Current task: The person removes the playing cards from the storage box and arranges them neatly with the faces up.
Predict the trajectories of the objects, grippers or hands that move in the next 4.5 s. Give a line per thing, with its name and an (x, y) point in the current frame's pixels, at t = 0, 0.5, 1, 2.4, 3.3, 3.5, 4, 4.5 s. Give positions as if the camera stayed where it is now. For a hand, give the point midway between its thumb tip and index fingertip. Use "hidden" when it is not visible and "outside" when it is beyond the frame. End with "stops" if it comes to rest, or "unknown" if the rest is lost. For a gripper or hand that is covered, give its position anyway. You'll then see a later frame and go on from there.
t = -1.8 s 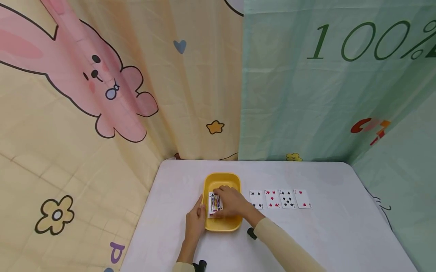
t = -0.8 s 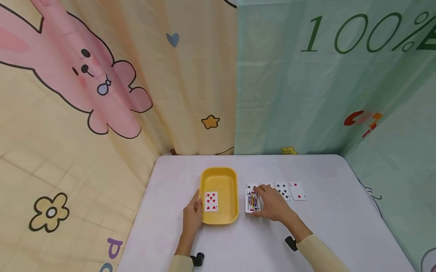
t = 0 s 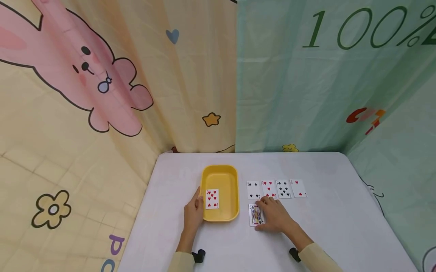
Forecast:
right hand: (254, 217) (254, 217) (255, 217) (228, 179) (210, 197) stops

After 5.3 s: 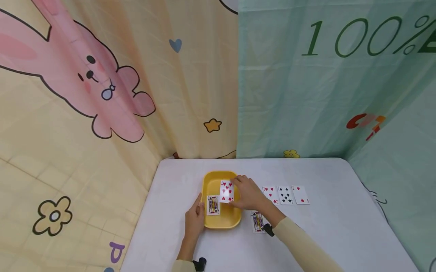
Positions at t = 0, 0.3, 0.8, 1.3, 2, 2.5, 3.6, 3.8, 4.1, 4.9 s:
eight of hearts card: (227, 191) (251, 188) (276, 208) (277, 218) stops
right hand: (228, 193) (252, 191) (278, 210) (278, 220) (277, 220) (276, 219) (251, 190) (239, 187) (223, 189) (213, 203)

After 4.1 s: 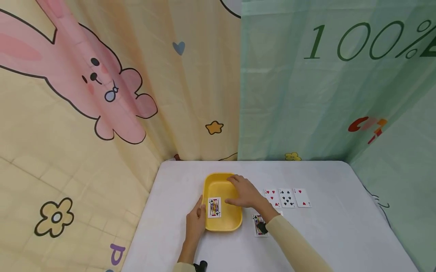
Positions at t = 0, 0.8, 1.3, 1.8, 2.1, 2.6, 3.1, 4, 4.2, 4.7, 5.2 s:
black-suit face card: (215, 207) (215, 207) (214, 208) (214, 207) (214, 204) (234, 193) (280, 205) (294, 220) stops
right hand: (225, 191) (214, 205) (215, 209) (214, 209) (215, 206) (235, 195) (282, 207) (294, 222) (295, 222) (296, 222) (292, 212)

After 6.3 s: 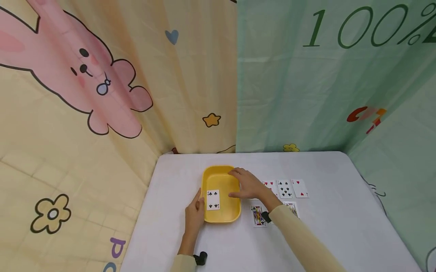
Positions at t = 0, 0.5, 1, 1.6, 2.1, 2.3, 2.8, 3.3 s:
four of clubs card: (213, 199) (213, 199) (213, 199) (213, 201) (216, 195) (223, 187) (271, 185) (301, 204)
right hand: (227, 185) (214, 194) (213, 202) (213, 203) (216, 196) (224, 189) (273, 187) (304, 206)

